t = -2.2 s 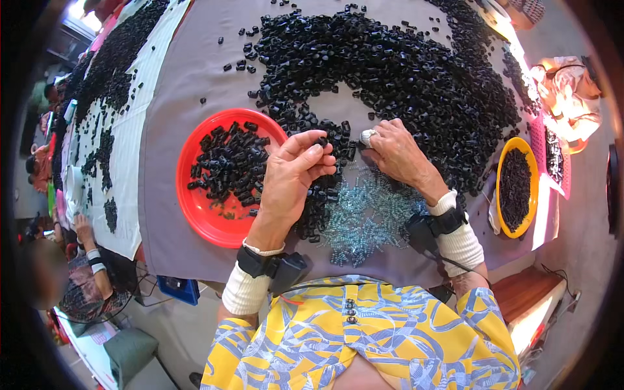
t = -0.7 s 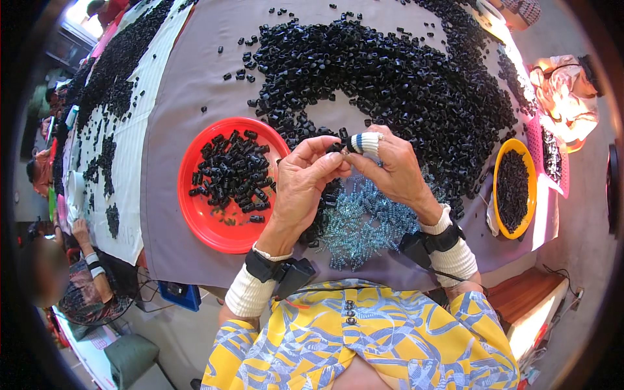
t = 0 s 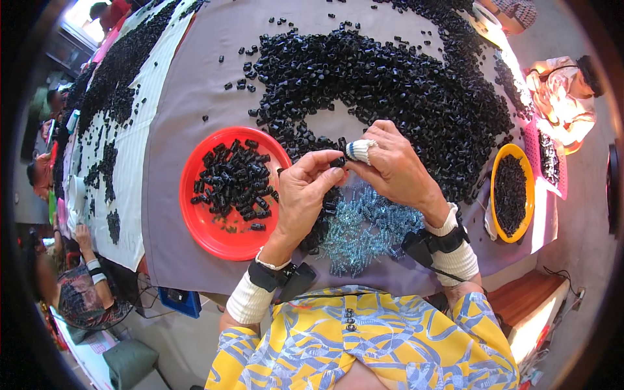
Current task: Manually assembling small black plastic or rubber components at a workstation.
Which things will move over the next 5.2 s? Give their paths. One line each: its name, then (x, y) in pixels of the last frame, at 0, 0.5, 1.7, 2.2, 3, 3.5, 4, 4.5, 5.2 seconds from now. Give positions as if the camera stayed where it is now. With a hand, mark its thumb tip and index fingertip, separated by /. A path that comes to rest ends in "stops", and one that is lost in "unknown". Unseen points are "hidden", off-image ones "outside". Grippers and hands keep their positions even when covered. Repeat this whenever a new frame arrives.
black plastic socket piece: (337, 163) (339, 163) (325, 157) (326, 152) (329, 152) (333, 152) stops
black plastic cap: hidden hidden hidden (355, 137) (341, 153) stops
left hand: (338, 170)/(339, 153) (340, 170)/(341, 154) (322, 161)/(327, 146) (322, 156)/(327, 145) (331, 158)/(331, 145) (331, 156)/(332, 143) (339, 161)/(338, 143) stops
right hand: (351, 167)/(358, 157) (352, 165)/(359, 156) (368, 133)/(367, 130) (357, 146)/(366, 141) (348, 162)/(358, 154) (352, 160)/(355, 152) (350, 153)/(357, 145) (351, 158)/(355, 147) (349, 156)/(357, 151)

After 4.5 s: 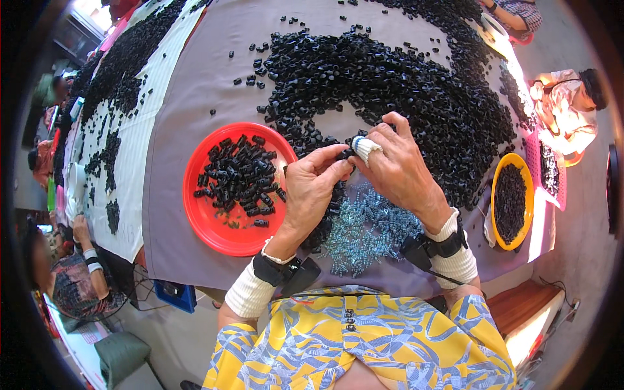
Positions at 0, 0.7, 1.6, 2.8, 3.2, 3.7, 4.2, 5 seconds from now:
right hand: (358, 159)/(363, 149) (356, 156)/(364, 152) (363, 167)/(365, 161) (355, 171)/(359, 166) (354, 170)/(359, 166) (357, 169)/(364, 167) (358, 166)/(365, 165) (345, 168)/(359, 155)

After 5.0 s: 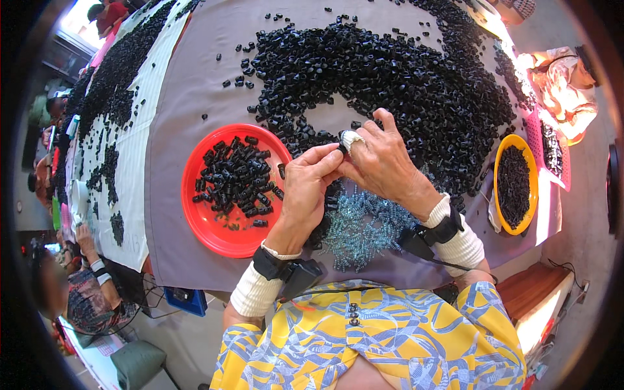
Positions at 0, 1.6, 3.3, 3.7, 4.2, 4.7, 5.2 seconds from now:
black plastic socket piece: (342, 151) (347, 165) hidden hidden hidden hidden hidden
black plastic cap: (343, 147) (348, 159) hidden hidden hidden hidden hidden
black plastic socket piece: hidden hidden hidden hidden hidden (349, 148) (328, 153)
left hand: (335, 153)/(340, 145) (329, 151)/(346, 160) (220, 184)/(240, 183) (263, 169)/(276, 170) (310, 157)/(321, 158) (331, 153)/(337, 150) (315, 152)/(325, 145)
right hand: (338, 163)/(352, 148) (343, 170)/(359, 161) (367, 130)/(369, 127) (368, 152)/(367, 150) (365, 153)/(366, 149) (356, 156)/(360, 144) (363, 164)/(361, 158)

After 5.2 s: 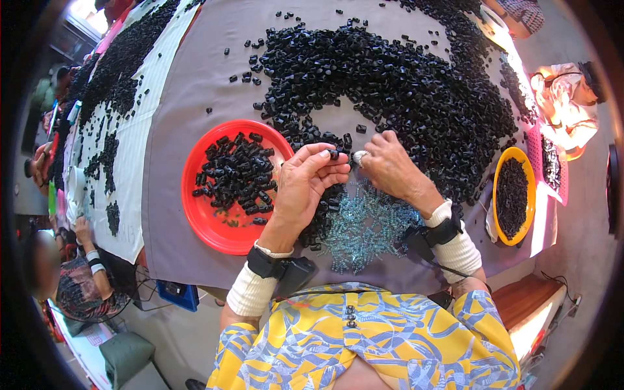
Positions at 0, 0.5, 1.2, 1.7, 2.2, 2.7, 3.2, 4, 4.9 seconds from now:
black plastic socket piece: (333, 154) (332, 155) (341, 156) (342, 165) (336, 159) (323, 155) (334, 154) (341, 155) (342, 156)
left hand: (321, 152)/(331, 146) (317, 154)/(328, 146) (328, 158)/(334, 147) (340, 168)/(344, 155) (336, 163)/(337, 151) (321, 158)/(323, 145) (333, 160)/(334, 146) (343, 163)/(343, 147) (341, 162)/(344, 147)
right hand: (366, 168)/(365, 162) (368, 165)/(367, 164) (355, 157)/(359, 149) (352, 163)/(358, 152) (354, 144)/(355, 134) (359, 159)/(359, 153) (357, 151)/(366, 145) (359, 158)/(362, 151) (361, 166)/(361, 157)

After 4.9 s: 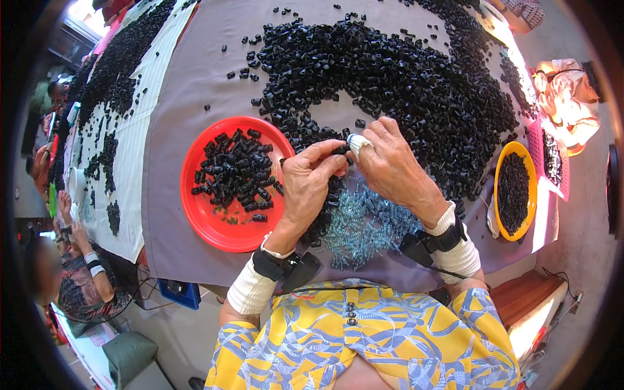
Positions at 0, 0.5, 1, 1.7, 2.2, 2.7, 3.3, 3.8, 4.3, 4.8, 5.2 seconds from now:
black plastic socket piece: (340, 151) (342, 157) (348, 152) (349, 159) (348, 164) (353, 161) (362, 166) hidden hidden hidden hidden
black plastic cap: (347, 149) (347, 156) (349, 148) (350, 151) (347, 157) (354, 153) (362, 159) hidden hidden hidden hidden
left hand: (339, 157)/(342, 142) (339, 164)/(343, 149) (342, 155)/(347, 147) (340, 157)/(353, 160) (339, 159)/(351, 162) (327, 147)/(346, 159) (347, 160)/(359, 172) (246, 168)/(265, 165) (261, 165)/(275, 169) (307, 150)/(319, 155) (307, 150)/(319, 153)
right hand: (359, 161)/(360, 152) (363, 168)/(363, 159) (347, 163)/(359, 152) (343, 172)/(363, 156) (342, 173)/(359, 161) (350, 168)/(367, 161) (352, 173)/(371, 166) (376, 134)/(384, 129) (362, 162)/(365, 157) (378, 146)/(379, 141) (352, 163)/(353, 156)

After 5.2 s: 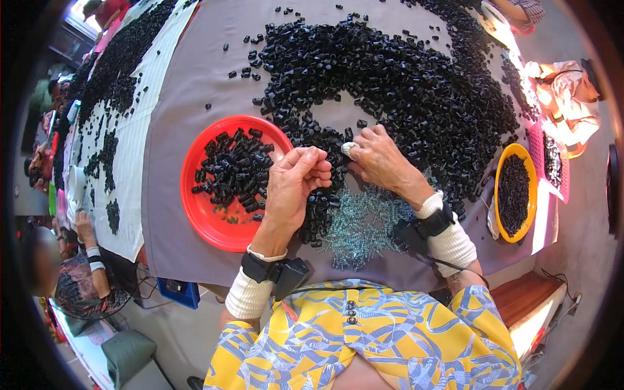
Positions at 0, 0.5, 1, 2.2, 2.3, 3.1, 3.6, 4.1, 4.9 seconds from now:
black plastic socket piece: hidden (349, 159) (333, 157) (343, 163) (343, 163) (311, 150) (311, 149) (317, 150) (328, 150)
left hand: (309, 150)/(321, 154) (335, 155)/(347, 154) (318, 151)/(329, 147) (342, 168)/(343, 156) (344, 168)/(345, 157) (310, 155)/(310, 146) (310, 154)/(309, 144) unknown
right hand: (353, 163)/(354, 156) (352, 169)/(356, 153) (366, 170)/(361, 165) (354, 160)/(357, 150) (353, 162)/(355, 150) (356, 144)/(351, 138) (378, 137)/(372, 135) (368, 152)/(366, 150) (405, 133)/(400, 124)

